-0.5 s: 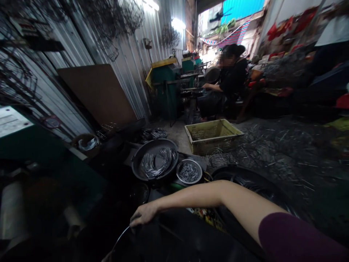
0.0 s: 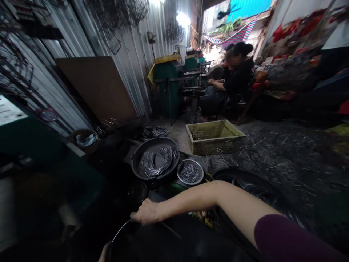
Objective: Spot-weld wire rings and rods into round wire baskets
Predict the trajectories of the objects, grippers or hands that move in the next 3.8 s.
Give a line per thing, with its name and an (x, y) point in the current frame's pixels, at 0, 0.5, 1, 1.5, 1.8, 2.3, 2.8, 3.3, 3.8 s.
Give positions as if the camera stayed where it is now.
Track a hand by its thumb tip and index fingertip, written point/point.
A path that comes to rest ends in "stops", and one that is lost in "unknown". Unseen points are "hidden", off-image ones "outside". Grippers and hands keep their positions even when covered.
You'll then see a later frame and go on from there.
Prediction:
round wire basket with handle: (128, 237) outside outside outside outside outside outside outside outside
right hand: (141, 221)/(136, 219) (139, 224)/(132, 223) (123, 230)/(111, 230) (105, 233)/(92, 233) (97, 230)/(84, 231) (96, 225)/(86, 226) (95, 229)/(90, 224) (87, 231)/(95, 223) (97, 222)/(105, 222)

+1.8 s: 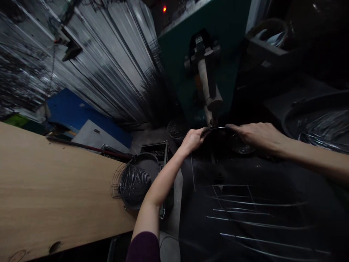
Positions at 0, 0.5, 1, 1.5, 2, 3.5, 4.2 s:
round wire basket with handle: (248, 202) (244, 194) (248, 198) (250, 196) (248, 192) (239, 188) (244, 179)
left hand: (209, 133)/(211, 131) (209, 129)/(211, 128) (209, 129)/(208, 132) (205, 129)/(205, 133) (207, 129)/(207, 133) (198, 131)/(200, 134) (197, 166)/(206, 166)
right hand: (240, 133)/(225, 125) (239, 129)/(226, 124) (234, 130)/(229, 125) (230, 127)/(232, 127) (242, 127)/(241, 133) unknown

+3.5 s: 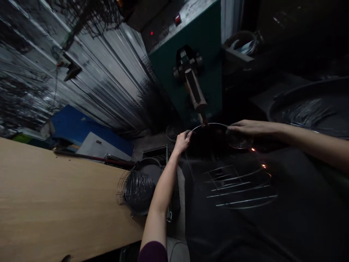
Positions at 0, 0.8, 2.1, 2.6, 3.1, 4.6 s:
round wire basket with handle: (234, 178) (235, 168) (210, 137) (205, 139) (203, 140) (200, 140)
left hand: (192, 131)/(195, 134) (195, 163)/(203, 161) (187, 147)/(185, 143) (182, 144)/(182, 142) (180, 143)/(182, 142) (179, 138)/(182, 139)

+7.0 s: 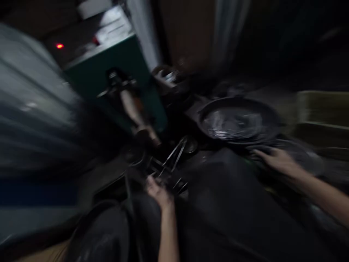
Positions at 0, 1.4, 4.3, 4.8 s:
round wire basket with handle: (169, 169) (151, 172) hidden hidden
left hand: (149, 178)/(156, 184) (128, 183)/(139, 182) unknown
right hand: (252, 152)/(249, 151) (159, 158)/(161, 157) unknown

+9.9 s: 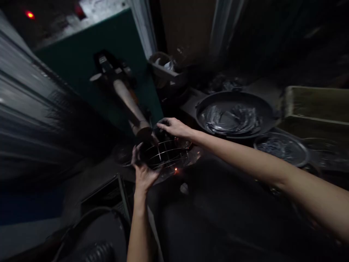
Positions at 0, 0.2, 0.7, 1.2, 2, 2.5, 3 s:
round wire basket: hidden (176, 149) (176, 149) (176, 149) (176, 149) (173, 159) (171, 162)
curved wire rod: hidden hidden hidden (308, 43) (209, 116) (187, 127) (166, 137)
right hand: (163, 123)/(163, 124) (211, 119)/(210, 118) (239, 127)/(240, 127) (301, 53)/(283, 64) (216, 143)/(211, 143) (183, 127)/(179, 125) (162, 130)/(163, 131)

